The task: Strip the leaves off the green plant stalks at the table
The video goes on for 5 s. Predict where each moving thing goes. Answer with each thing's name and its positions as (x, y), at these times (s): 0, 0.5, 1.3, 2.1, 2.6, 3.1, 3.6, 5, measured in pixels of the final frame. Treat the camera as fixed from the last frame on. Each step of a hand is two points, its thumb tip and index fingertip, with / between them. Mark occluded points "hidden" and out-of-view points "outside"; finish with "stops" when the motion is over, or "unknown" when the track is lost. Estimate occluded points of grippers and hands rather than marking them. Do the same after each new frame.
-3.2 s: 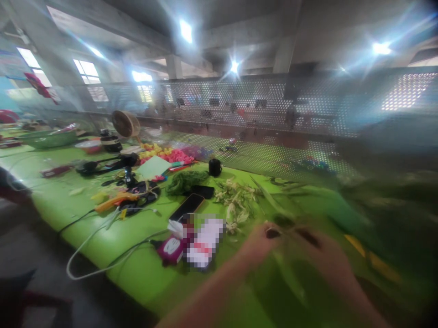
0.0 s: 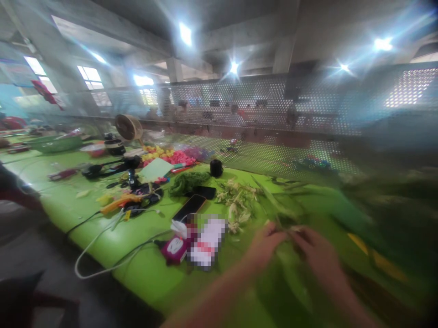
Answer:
leafy green plant stalk: (287, 236) (275, 234) (287, 236) (276, 230) (279, 233) (282, 236) (275, 230) (281, 232)
left hand: (288, 235)/(286, 239) (277, 225)/(272, 225) (291, 235)/(288, 237) (278, 225)/(274, 225) (278, 228)/(276, 227) (289, 245)/(292, 246) (275, 226)/(272, 224) (286, 231)/(285, 232)
right hand: (291, 232)/(290, 235) (285, 241)/(279, 233) (292, 233)/(291, 235) (277, 241)/(278, 248) (288, 234)/(295, 228) (293, 234)/(291, 237) (279, 238)/(277, 244) (292, 230)/(290, 237)

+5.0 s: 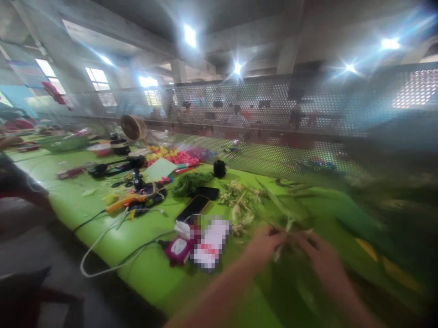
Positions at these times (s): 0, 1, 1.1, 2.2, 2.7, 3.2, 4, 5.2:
left hand: (292, 234)/(290, 234) (295, 244)/(288, 238) (289, 244)/(288, 239) (293, 245)/(291, 236) (292, 240)/(294, 238) (287, 236)/(286, 234) (285, 231)/(280, 232) (282, 232)/(283, 233)
right hand: (298, 234)/(295, 240) (296, 236)/(295, 239) (295, 236)/(293, 239) (297, 237)/(294, 243) (296, 237)/(295, 235) (296, 237)/(296, 239) (284, 251)/(282, 252) (291, 239)/(291, 239)

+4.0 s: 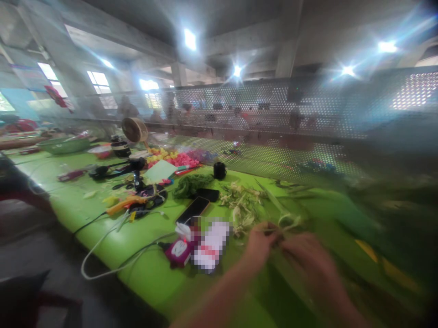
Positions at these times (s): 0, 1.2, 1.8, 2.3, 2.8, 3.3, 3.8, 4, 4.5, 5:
leafy green plant stalk: (281, 233) (285, 234) (287, 237) (288, 236) (289, 237) (286, 244) (291, 243) (290, 242) (285, 243) (288, 245)
left hand: (286, 233)/(280, 233) (283, 234)/(283, 234) (289, 241)/(287, 243) (287, 239)/(287, 240) (286, 240)/(286, 245) (282, 248)/(286, 251) (291, 247)/(286, 254) (290, 247)/(289, 254) (291, 250)/(293, 252) (291, 251)/(294, 252)
right hand: (284, 253)/(282, 254) (291, 240)/(292, 240) (297, 238)/(292, 234) (294, 240)/(293, 242) (298, 236)/(295, 234) (293, 246)/(285, 244) (292, 238)/(300, 242) (296, 236)/(297, 233) (298, 243)/(294, 245) (298, 246)/(293, 246)

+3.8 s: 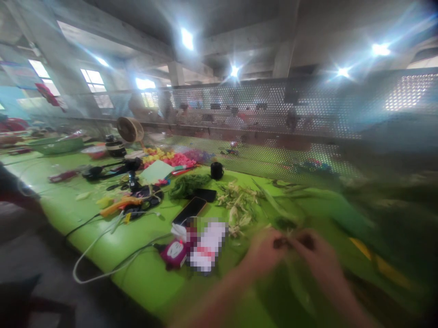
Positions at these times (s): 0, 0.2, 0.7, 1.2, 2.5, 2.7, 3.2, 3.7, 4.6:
left hand: (287, 246)/(282, 253) (286, 246)/(285, 254) (287, 249)/(289, 251) (287, 251)/(290, 251) (282, 249)/(281, 249) (282, 250)/(281, 249) (281, 254)/(279, 250) (281, 254)/(281, 251) (281, 258)/(283, 257)
right hand: (288, 237)/(296, 241) (292, 235)/(293, 232) (294, 243)/(289, 244) (293, 245)/(289, 246) (296, 241)/(292, 243) (296, 242)/(292, 245) (295, 244)/(290, 244) (293, 245)/(290, 247) (295, 252)/(291, 253)

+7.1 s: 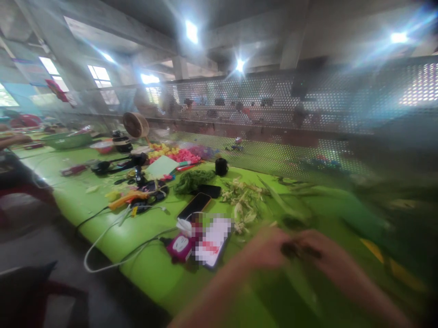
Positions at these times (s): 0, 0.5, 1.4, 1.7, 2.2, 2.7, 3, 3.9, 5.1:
leafy green plant stalk: (294, 249) (292, 244) (290, 243) (292, 247) (290, 244) (291, 241) (291, 243) (296, 244) (293, 232)
left hand: (288, 261)/(290, 258) (289, 256)/(283, 253) (289, 256)/(288, 252) (289, 261)/(287, 258) (291, 255)/(290, 250) (293, 252)/(294, 251) (295, 254)/(293, 253) unknown
right hand: (299, 253)/(295, 254) (296, 245)/(294, 247) (296, 248)/(297, 252) (296, 251)/(295, 256) (302, 247)/(296, 242) (303, 243)/(300, 235) (300, 242)/(298, 246) (301, 238)/(301, 244) (300, 236)/(296, 239)

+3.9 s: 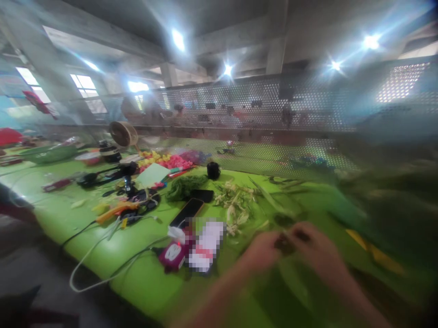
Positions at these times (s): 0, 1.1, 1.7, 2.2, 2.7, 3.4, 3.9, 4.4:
leafy green plant stalk: (285, 241) (281, 230) (276, 227) (275, 228) (279, 229) (286, 234) (286, 239) (283, 243)
right hand: (289, 235)/(290, 241) (287, 232)/(285, 236) (289, 230)/(288, 234) (276, 244)/(276, 250) (287, 233)/(284, 229) (292, 231)/(290, 234) (295, 230)/(292, 228) (288, 236)/(287, 240)

